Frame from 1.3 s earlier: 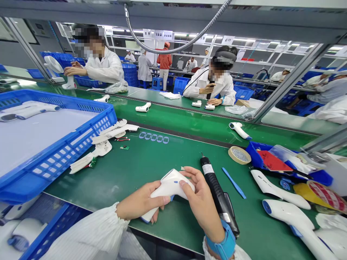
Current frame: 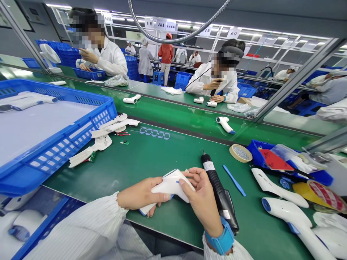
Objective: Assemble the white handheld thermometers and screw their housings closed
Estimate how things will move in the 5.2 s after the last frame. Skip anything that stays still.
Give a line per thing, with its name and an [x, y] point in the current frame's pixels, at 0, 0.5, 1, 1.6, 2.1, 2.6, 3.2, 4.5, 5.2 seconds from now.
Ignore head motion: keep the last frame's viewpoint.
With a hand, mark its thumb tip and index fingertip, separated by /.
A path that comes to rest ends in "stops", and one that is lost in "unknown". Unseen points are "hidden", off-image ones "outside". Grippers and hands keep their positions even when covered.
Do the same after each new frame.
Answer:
white handheld thermometer body: [168, 188] [168, 188] [169, 189] [172, 194] [173, 186] [179, 173] [183, 173] [182, 173] [176, 166]
black electric screwdriver: [217, 190] [217, 190] [217, 190] [217, 190] [217, 190] [218, 192] [317, 177] [266, 172] [240, 209]
small blue end cap: [143, 212] [141, 212] [140, 211] [140, 211] [142, 208] [193, 197] [205, 201] [204, 201] [203, 186]
left hand: [171, 196]/[166, 194] [171, 197]/[165, 195] [171, 198]/[165, 193] [171, 205]/[165, 197] [171, 195]/[168, 190] [183, 179]/[182, 183] [207, 213]/[207, 193] [206, 211]/[205, 193] [205, 188]/[202, 181]
right hand: [181, 179]/[190, 172] [182, 180]/[190, 172] [189, 176]/[191, 169] [190, 181]/[188, 184] [203, 180]/[199, 174] [222, 185]/[205, 186] outside/[289, 151] [295, 179]/[235, 161] [238, 222]/[226, 218]

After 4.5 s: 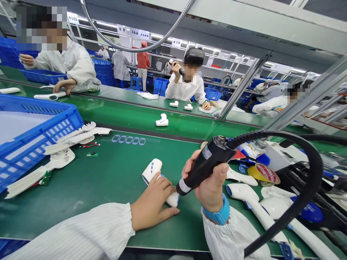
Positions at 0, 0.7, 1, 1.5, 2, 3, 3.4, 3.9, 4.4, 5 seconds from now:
white handheld thermometer body: [156, 178] [150, 171] [167, 140] [173, 135] [144, 159] [142, 182] [144, 183] [143, 183] [140, 178] [138, 177]
black electric screwdriver: [206, 165] [199, 201] [193, 196] [194, 195] [204, 190] [196, 181] stops
blue plastic pry tool: [204, 173] [204, 173] [204, 173] [204, 173] [204, 173] [204, 173] [200, 169] [181, 202] [168, 200] [165, 190]
small blue end cap: [178, 201] [175, 186] [187, 151] [177, 153] [164, 156] [170, 203] [170, 209] [171, 211] [167, 204] [167, 196]
left hand: [180, 211]/[178, 193] [178, 188]/[176, 181] [185, 154]/[185, 151] [194, 147]/[193, 143] [170, 161]/[164, 158] [167, 205]/[172, 193] [167, 211]/[175, 193] [161, 207]/[167, 194] [157, 203]/[164, 190] [159, 197]/[159, 186]
right hand: [228, 166]/[193, 158] [206, 213]/[196, 212] [195, 215]/[190, 205] [199, 215]/[196, 191] [216, 201]/[203, 189] [195, 143]/[198, 139] [204, 172]/[205, 172] [186, 202]/[182, 205] [171, 199]/[167, 200] [167, 188]/[164, 192]

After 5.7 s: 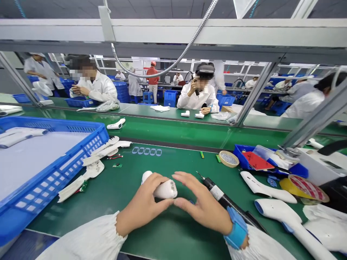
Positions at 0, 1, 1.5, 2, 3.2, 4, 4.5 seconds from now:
white handheld thermometer body: [162, 188] [133, 198] [128, 197] [124, 197] hidden [163, 195] [160, 191]
black electric screwdriver: [227, 202] [227, 202] [227, 202] [227, 202] [227, 202] [261, 188] [221, 174]
white housing half shell: hidden hidden hidden [158, 197] [174, 157] stops
circuit board with blue display frame: hidden hidden hidden [131, 194] hidden [167, 200] [164, 193]
left hand: [172, 197]/[172, 183] [131, 222]/[137, 218] unknown

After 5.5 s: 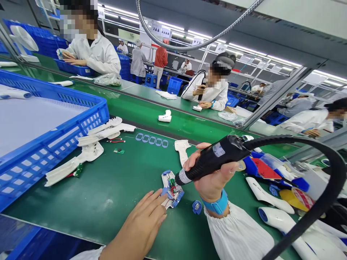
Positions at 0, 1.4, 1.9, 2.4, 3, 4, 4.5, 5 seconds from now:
black electric screwdriver: [213, 159] [278, 185] [210, 169] [210, 167] [194, 164] [208, 165] [205, 164] [213, 164]
left hand: [161, 214]/[169, 213] [167, 201]/[172, 200] [164, 209]/[169, 208] [164, 209]/[169, 209] [164, 209]/[169, 207] [166, 204]/[170, 204] stops
right hand: [239, 165]/[200, 147] outside/[240, 161] [241, 175]/[200, 156] [237, 174]/[199, 155] [217, 171]/[183, 162] [237, 165]/[201, 152] [231, 168]/[193, 160] [244, 170]/[202, 158]

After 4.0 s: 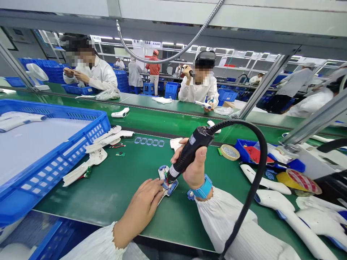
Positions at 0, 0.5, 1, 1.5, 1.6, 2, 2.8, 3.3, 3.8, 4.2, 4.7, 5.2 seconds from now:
white handheld thermometer body: [166, 184] [166, 183] [166, 183] [166, 183] [166, 183] [166, 183] [166, 183] [166, 183] [166, 183] [166, 183] [164, 187] [198, 178]
black electric screwdriver: [190, 152] [188, 152] [193, 151] [189, 152] [189, 152] [190, 151] [189, 152] [192, 151] [189, 152] [190, 152] [227, 155] outside
left hand: [162, 193]/[166, 193] [162, 193]/[166, 192] [162, 193]/[166, 192] [162, 192]/[167, 191] [162, 192]/[167, 191] [161, 193]/[167, 191] [161, 193]/[167, 191] [162, 193]/[167, 191] [162, 193]/[167, 190] [162, 192]/[166, 191] [161, 179]/[162, 183] [217, 174]/[206, 178]
right hand: [204, 147]/[181, 143] [199, 150]/[176, 150] [207, 149]/[181, 147] [203, 148]/[180, 145] [202, 148]/[179, 146] [205, 148]/[181, 147] [203, 149]/[180, 147] [208, 148]/[183, 145] [202, 149]/[180, 148] [204, 149]/[180, 147] [269, 155]/[211, 143] unknown

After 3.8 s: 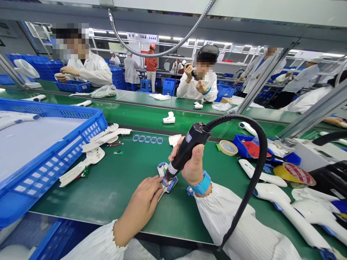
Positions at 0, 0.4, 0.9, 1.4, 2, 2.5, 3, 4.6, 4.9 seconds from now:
white handheld thermometer body: [165, 181] [165, 181] [163, 185] [197, 175] [197, 175] [171, 183] [152, 183] hidden [140, 180]
black electric screwdriver: [188, 149] [189, 148] [226, 151] outside [257, 200] [232, 180] stops
left hand: [161, 190]/[166, 187] [161, 190]/[166, 188] [160, 176]/[161, 180] [216, 169]/[205, 173] [220, 144]/[217, 148] [161, 199]/[159, 172] [156, 197]/[156, 173] unknown
right hand: [201, 145]/[178, 144] [203, 145]/[179, 144] [271, 149]/[210, 139] outside [262, 213]/[259, 214] [207, 197]/[196, 191] [168, 189]/[170, 183] unknown

